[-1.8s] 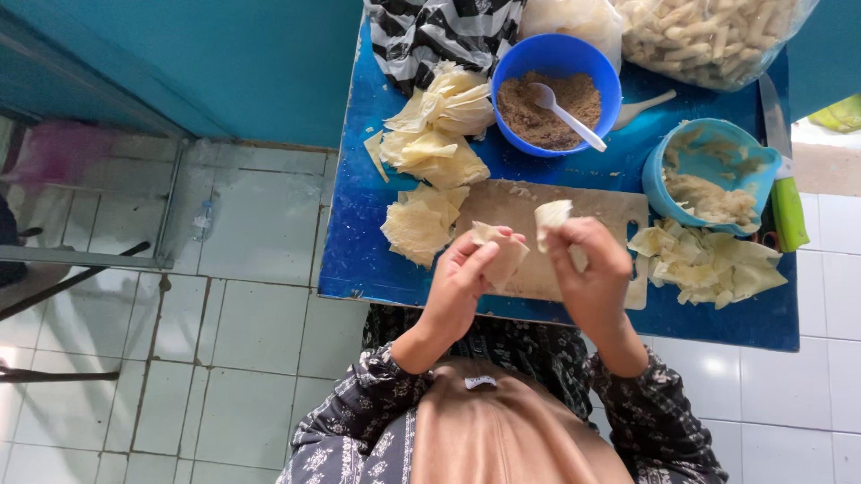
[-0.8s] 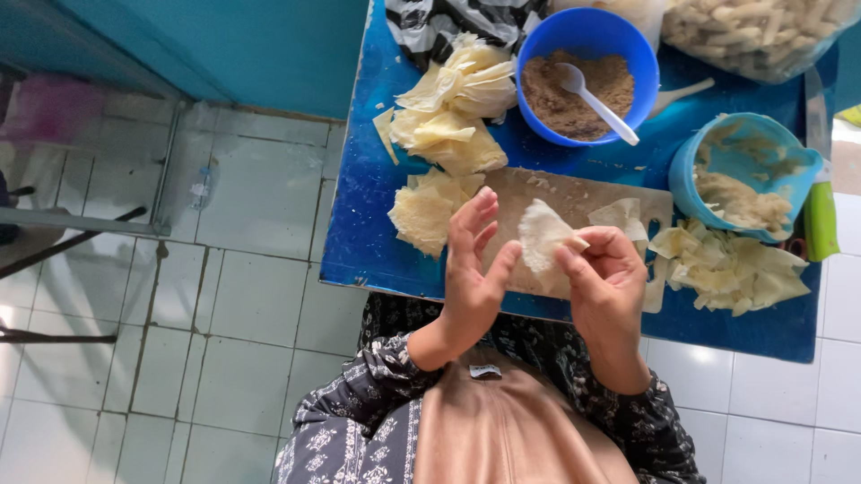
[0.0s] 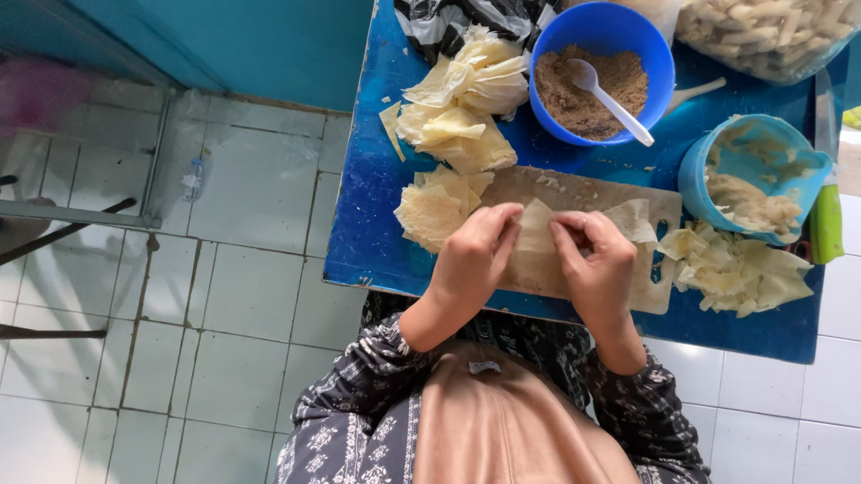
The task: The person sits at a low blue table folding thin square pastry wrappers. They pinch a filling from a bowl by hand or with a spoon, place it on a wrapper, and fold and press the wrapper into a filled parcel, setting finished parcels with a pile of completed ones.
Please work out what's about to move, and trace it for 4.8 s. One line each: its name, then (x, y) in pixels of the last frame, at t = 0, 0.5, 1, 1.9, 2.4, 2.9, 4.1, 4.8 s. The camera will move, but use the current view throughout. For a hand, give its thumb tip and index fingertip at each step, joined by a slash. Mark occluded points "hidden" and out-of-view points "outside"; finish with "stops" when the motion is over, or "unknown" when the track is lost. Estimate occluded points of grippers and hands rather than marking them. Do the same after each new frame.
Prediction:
translucent pastry wrapper: (535, 226) (532, 200) stops
yellow square pastry wrapper: hidden hidden (439, 222) (521, 262) (529, 230) (535, 213) stops
yellow square pastry wrapper: hidden hidden hidden hidden hidden hidden (511, 244) (534, 238)
left hand: (513, 231)/(516, 209) (447, 210)/(435, 185) (428, 223)/(426, 206) (522, 270)/(515, 243) (513, 235)/(515, 212) (441, 211)/(438, 197) (501, 253)/(502, 239) (521, 233)/(529, 190)
right hand: (555, 228)/(558, 221) (557, 212)/(564, 200) (473, 239)/(470, 225) (538, 262)/(533, 252) (550, 221)/(554, 213) (546, 215)/(551, 202) (526, 259)/(524, 227) (546, 238)/(554, 236)

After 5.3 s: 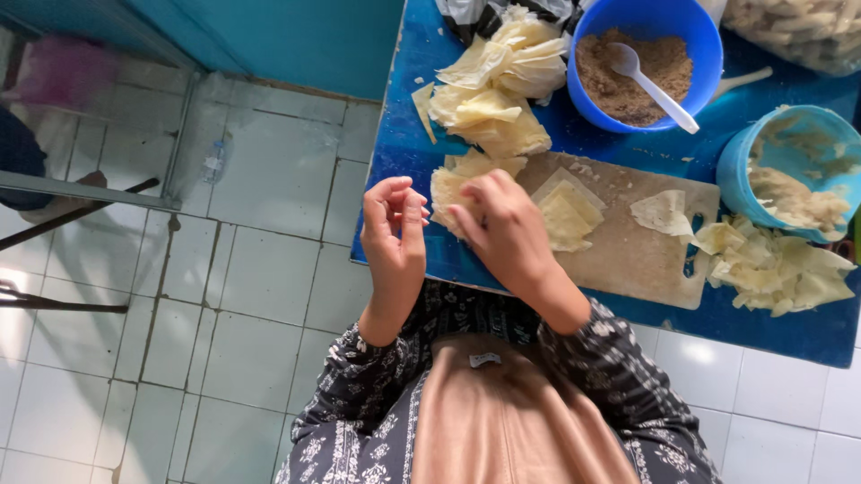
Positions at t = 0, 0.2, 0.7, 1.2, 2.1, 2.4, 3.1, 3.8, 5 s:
thin pale pastry wrapper: (662, 212) (662, 212) (662, 212) (662, 212) (662, 212) (662, 212) (662, 212) (678, 206) (632, 313)
pale yellow pastry wrapper: hidden (459, 210) (524, 204) (539, 230) (545, 230) (600, 264) (589, 286) (627, 252) (608, 248)
left hand: (417, 196)/(407, 179) (434, 202)/(424, 182) (464, 210)/(460, 191) (518, 231)/(509, 214) (542, 235)/(548, 221) (576, 266)/(599, 250) (580, 279)/(586, 245) (613, 244)/(633, 210) (613, 314)/(622, 309)
right hand: (455, 207)/(467, 194) (460, 192)/(464, 186) (547, 207)/(551, 178) (557, 238)/(560, 223) (685, 259)/(687, 228) (629, 270)/(614, 252) (607, 291)/(605, 273) (684, 209)/(685, 204) (635, 314)/(625, 286)

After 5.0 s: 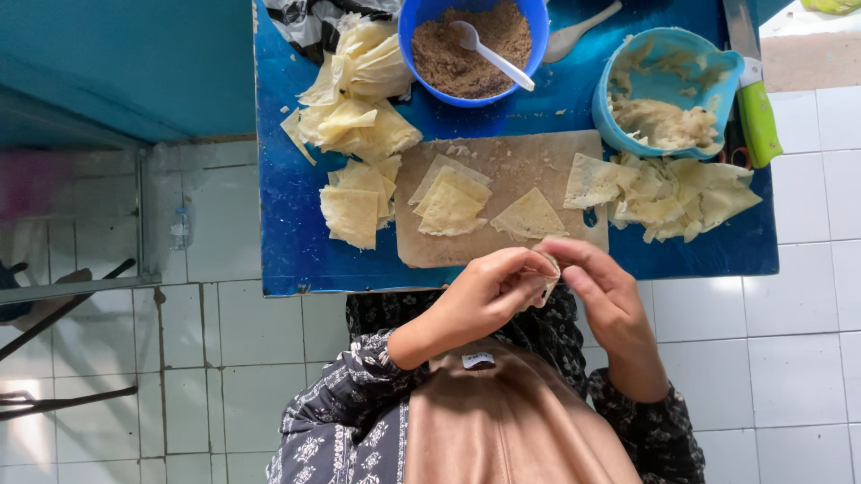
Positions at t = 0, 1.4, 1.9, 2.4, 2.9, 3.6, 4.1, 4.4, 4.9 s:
white plastic spoon: (492, 56) (492, 56) (492, 56) (492, 56) (492, 56) (492, 56) (493, 45) (492, 38) (526, 41)
thin pale pastry wrapper: (546, 276) (530, 229) (534, 232) (539, 230) (531, 230) (542, 226) (545, 223) (550, 222) (543, 225)
pale yellow pastry wrapper: (529, 216) (532, 207) (530, 215) (542, 205) (537, 207) (543, 204) (543, 202) (554, 207) (539, 203)
left hand: (540, 280)/(549, 272) (508, 224)/(503, 221) (510, 244)/(521, 227) (513, 232)/(517, 210) (523, 227)/(504, 220) (520, 221)/(513, 220) (521, 224)/(516, 214) (526, 220)/(528, 212) (519, 221)/(523, 201)
right hand: (570, 273)/(555, 249) (635, 166)/(666, 163) (593, 228)/(536, 191) (671, 176)/(669, 124) (581, 238)/(547, 200) (637, 217)/(616, 183) (520, 57)/(523, 48) (525, 17)/(517, 24) (587, 20)/(570, 28)

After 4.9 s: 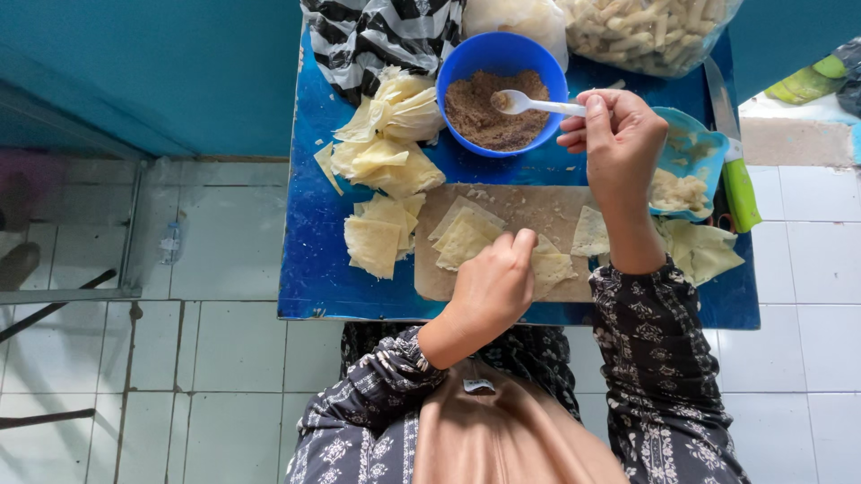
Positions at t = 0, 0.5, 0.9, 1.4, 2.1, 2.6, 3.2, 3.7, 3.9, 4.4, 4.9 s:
white plastic spoon: (542, 105) (599, 217) (584, 285) (592, 281) (522, 111) stops
left hand: (524, 263)/(529, 244) (517, 265)/(525, 241) (518, 267)/(522, 239) (525, 265)/(527, 238) (539, 273)/(529, 272) (542, 274)/(529, 272) (518, 298)/(530, 276) (532, 284)/(527, 277) (533, 274)/(529, 269) (527, 275)/(522, 270) (521, 282)/(521, 274)
right hand: (596, 93)/(580, 98) (676, 225)/(656, 218) (637, 316)/(634, 299) (649, 311)/(646, 298) (567, 244)/(577, 245) (574, 269)/(577, 257) (568, 304)/(553, 275) (552, 280)/(559, 274) (550, 289)/(557, 280) (548, 289)/(550, 275) (549, 277)/(548, 269)

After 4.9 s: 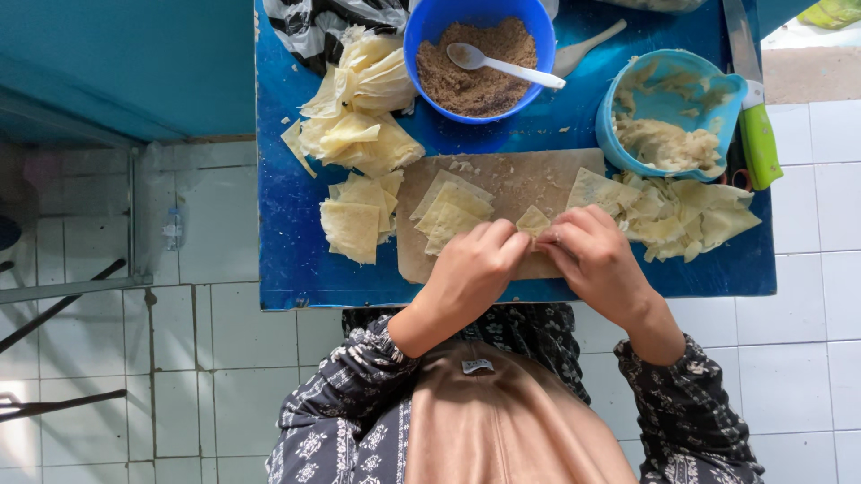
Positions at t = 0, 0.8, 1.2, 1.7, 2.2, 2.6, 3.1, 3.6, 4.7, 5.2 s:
thin pale pastry wrapper: (534, 235) (540, 236) (542, 236) (541, 232) (543, 230) (532, 230) (540, 228) (530, 224) (530, 199) outside
pale yellow pastry wrapper: (533, 221) (535, 220) (538, 220) (538, 219) (540, 217) (535, 217) (536, 217) (532, 217) (530, 199) outside
left hand: (517, 255)/(516, 247) (516, 253)/(531, 238) (523, 244)/(526, 239) (530, 238)/(529, 233) (525, 245)/(526, 237) (526, 228)/(528, 222) (519, 238)/(524, 230) (513, 233)/(521, 201) (473, 217)/(472, 174) (370, 217)/(345, 182)
right hand: (546, 248)/(545, 240) (552, 248)/(550, 239) (561, 250)/(563, 243) (552, 241)/(552, 232) (558, 246)/(553, 232) (542, 242)/(542, 227) (550, 242)/(550, 223) (541, 234)/(539, 216) (543, 214)/(536, 189) outside

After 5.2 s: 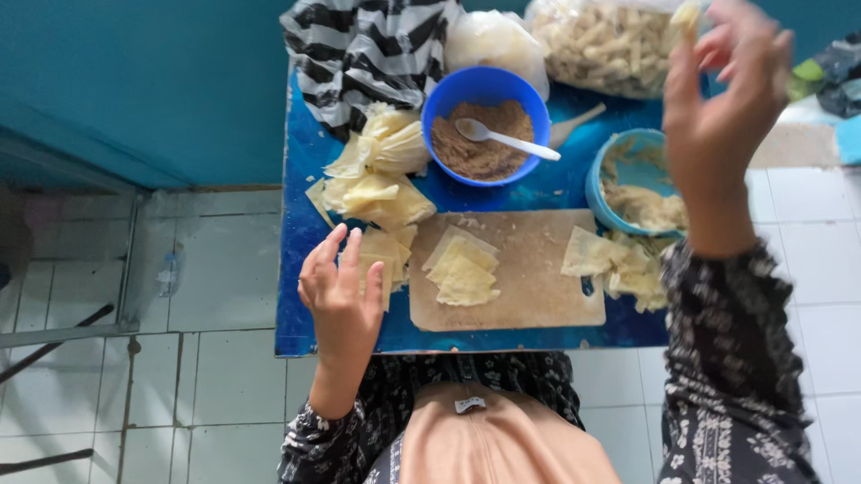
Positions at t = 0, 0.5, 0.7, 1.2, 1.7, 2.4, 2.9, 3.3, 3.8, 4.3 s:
yellow square pastry wrapper: (377, 262) (377, 262) (377, 262) (373, 277) (385, 246) (442, 329) (467, 305) (467, 297) stops
left hand: (380, 266)/(359, 234) (362, 270)/(348, 248) (377, 269)/(365, 246) (354, 261)/(353, 249) (377, 264)/(374, 251) (428, 321)/(434, 307) (452, 307)/(445, 284) (447, 298)/(449, 289) (441, 303)/(431, 283) (449, 307)/(441, 284)
right hand: (689, 61)/(700, 44) (544, 153)/(539, 150) (487, 267)/(483, 260) (418, 291)/(413, 279) (405, 232)/(402, 230) (473, 330)/(469, 301) (490, 296)/(491, 287) (539, 272)/(541, 255) (632, 233)/(625, 218) (628, 232)/(632, 221)

